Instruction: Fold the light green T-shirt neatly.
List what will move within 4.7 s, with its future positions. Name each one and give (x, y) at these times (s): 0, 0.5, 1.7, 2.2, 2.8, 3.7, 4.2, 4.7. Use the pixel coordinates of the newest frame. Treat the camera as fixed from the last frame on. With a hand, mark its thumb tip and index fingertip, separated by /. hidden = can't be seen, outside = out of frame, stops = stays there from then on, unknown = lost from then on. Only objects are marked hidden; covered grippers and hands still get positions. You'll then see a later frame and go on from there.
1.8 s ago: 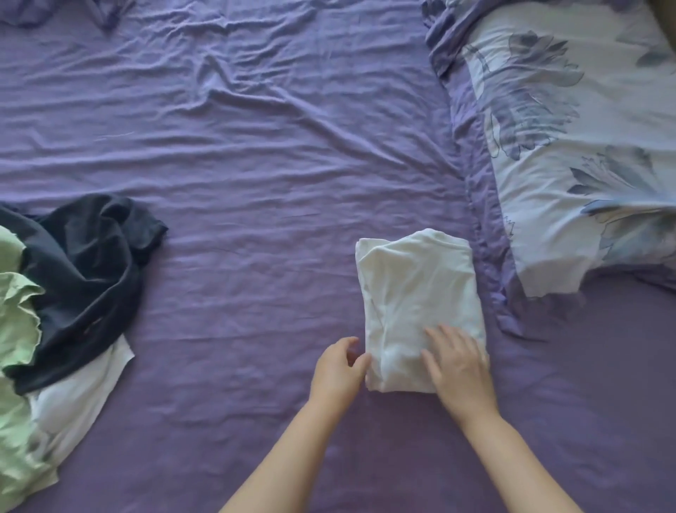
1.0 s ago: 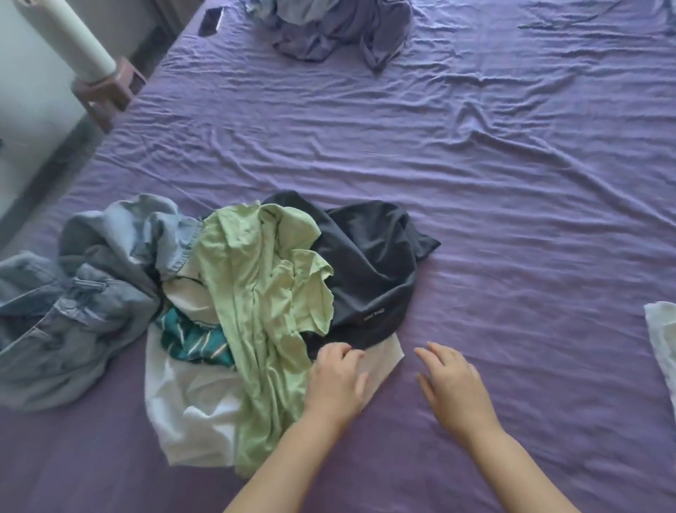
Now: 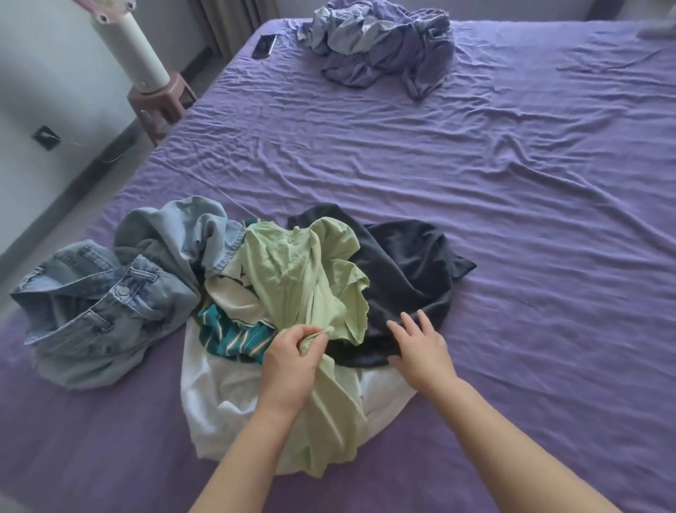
left hand: (327, 332)/(327, 332) (275, 307)/(282, 304) unknown
right hand: (390, 350)/(389, 314) (346, 337)/(348, 291) unknown

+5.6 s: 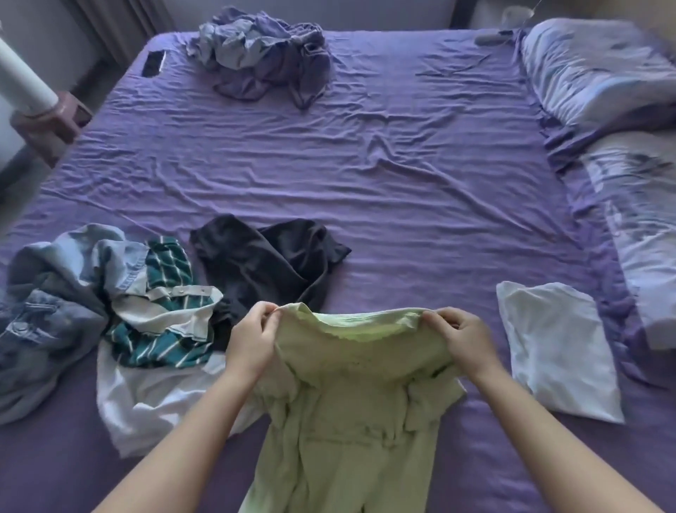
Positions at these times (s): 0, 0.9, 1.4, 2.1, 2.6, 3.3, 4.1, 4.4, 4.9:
light green T-shirt: (354, 413) (333, 350) (333, 350) (333, 350) (333, 350) (350, 369) (343, 362) (323, 354) (318, 355)
black garment: (269, 264) (269, 264) (249, 267) (200, 280) (185, 275) stops
crumpled off-white garment: (158, 402) (158, 402) (183, 380) (138, 358) (131, 357) stops
teal striped shirt: (164, 312) (164, 312) (164, 312) (99, 294) (90, 300) stops
left hand: (278, 310)/(282, 315) (233, 383)/(243, 334) (187, 338)/(191, 334) (122, 320)/(120, 300) (233, 326)/(237, 308) (286, 314)/(288, 313) (247, 318)/(247, 311) (234, 306)/(230, 306) (253, 341)/(236, 325)
right hand: (422, 313)/(421, 323) (256, 351)/(255, 315) (227, 326)/(232, 319) (138, 339)/(135, 305) (296, 337)/(301, 312) (422, 340)/(429, 344) (290, 332)/(288, 310) (266, 316)/(268, 294) (251, 307)/(262, 285)

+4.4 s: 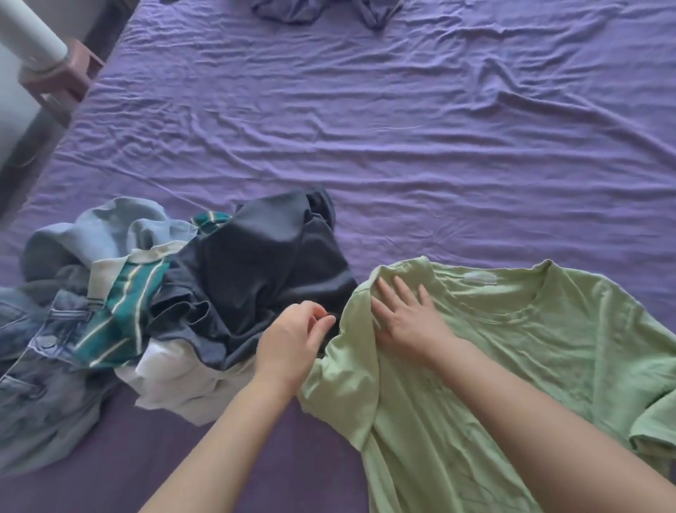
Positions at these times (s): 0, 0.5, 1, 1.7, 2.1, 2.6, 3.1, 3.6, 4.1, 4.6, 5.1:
light green T-shirt: (496, 402) (486, 400) (469, 399) (462, 399) (431, 384) (418, 404) (419, 430) (450, 412) (454, 405) (464, 402) (464, 402)
left hand: (331, 315)/(323, 313) (360, 365)/(326, 337) (276, 307)/(280, 310) (290, 343)/(302, 342) (226, 280)/(252, 282) (282, 378)/(230, 313) (277, 382)/(236, 353) (244, 355)/(234, 384) (228, 378)/(223, 389) (313, 344)/(311, 311) (306, 338)/(282, 303)
right hand: (368, 323)/(363, 290) (345, 311)/(353, 277) (340, 311)/(352, 273) (330, 308)/(352, 269) (261, 297)/(259, 264) (225, 271)/(221, 276) (226, 274)/(228, 287) (241, 275)/(244, 277) (309, 350)/(303, 312) (341, 329)/(333, 290) (367, 345)/(361, 306)

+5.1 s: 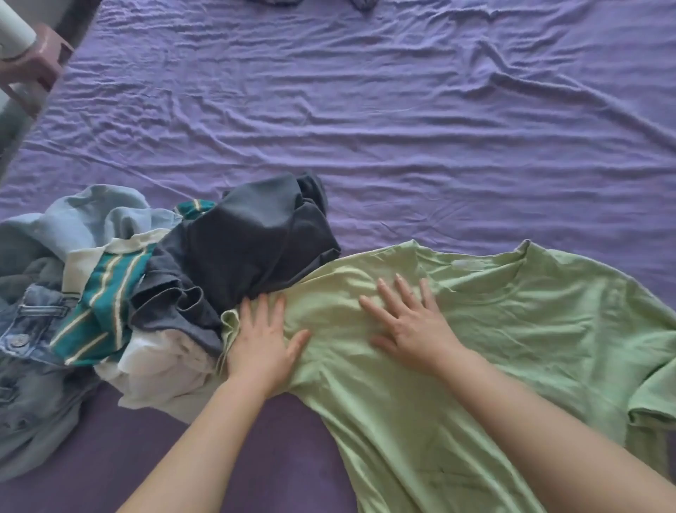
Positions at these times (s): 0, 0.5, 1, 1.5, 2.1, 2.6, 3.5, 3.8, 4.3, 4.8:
light green T-shirt: (470, 391) (470, 391) (470, 391) (518, 378) (514, 374) (492, 368) (483, 386) (483, 386) (470, 366) (492, 404)
left hand: (304, 327)/(277, 291) (538, 364)/(528, 321) (658, 343)/(651, 306) (665, 280)/(657, 276) (562, 265)/(569, 233) (550, 238)/(545, 220) (637, 343)/(618, 296) (462, 284)/(450, 248) (402, 216)/(395, 217) (496, 416)/(473, 371)
right hand: (367, 332)/(360, 292) (604, 353)/(596, 316) outside outside outside outside (654, 376)/(650, 334) (552, 306)/(540, 274) (554, 232)/(543, 227) (512, 435)/(502, 397)

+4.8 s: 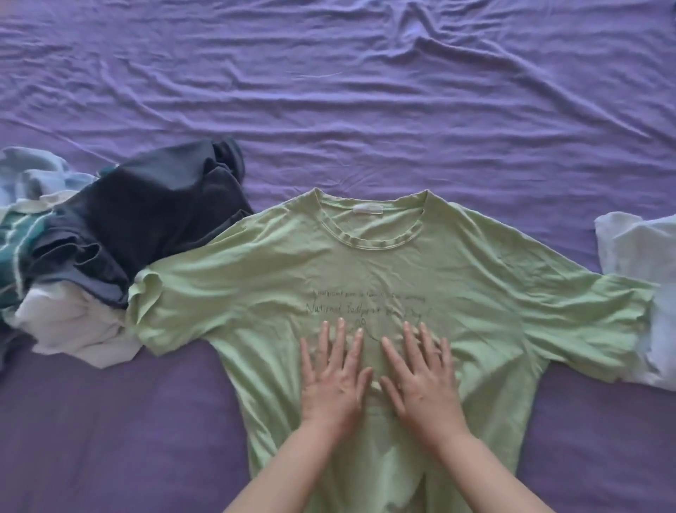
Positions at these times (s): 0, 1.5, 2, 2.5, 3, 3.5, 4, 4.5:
light green T-shirt: (370, 354) outside outside outside outside outside outside outside
left hand: (370, 364)/(358, 326) outside outside outside outside outside outside outside
right hand: (383, 380)/(387, 349) outside outside outside outside outside outside outside

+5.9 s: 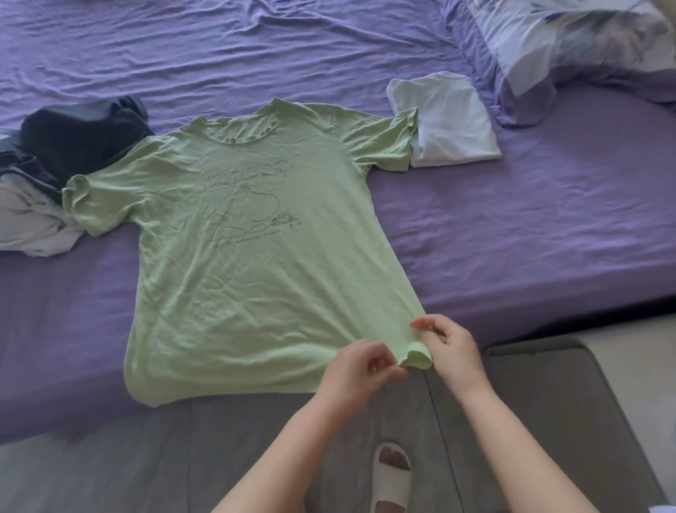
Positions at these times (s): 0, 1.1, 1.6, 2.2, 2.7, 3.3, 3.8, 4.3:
light green T-shirt: (259, 243) (261, 240) (261, 240) (261, 240) (253, 203) (255, 205) (250, 195) (256, 187)
left hand: (404, 369)/(392, 366) (283, 287)/(277, 253) (265, 258)/(253, 220) (324, 192)/(325, 167) (363, 173)/(355, 144) (320, 137)/(299, 135) (305, 135)/(294, 126) (199, 197)/(201, 182)
right hand: (417, 328)/(410, 323) (308, 276)/(299, 240) (302, 277)/(306, 225) (383, 137)/(374, 131) (388, 106)/(392, 105) (339, 159)/(345, 143) (337, 189)/(335, 170) (226, 200)/(224, 177)

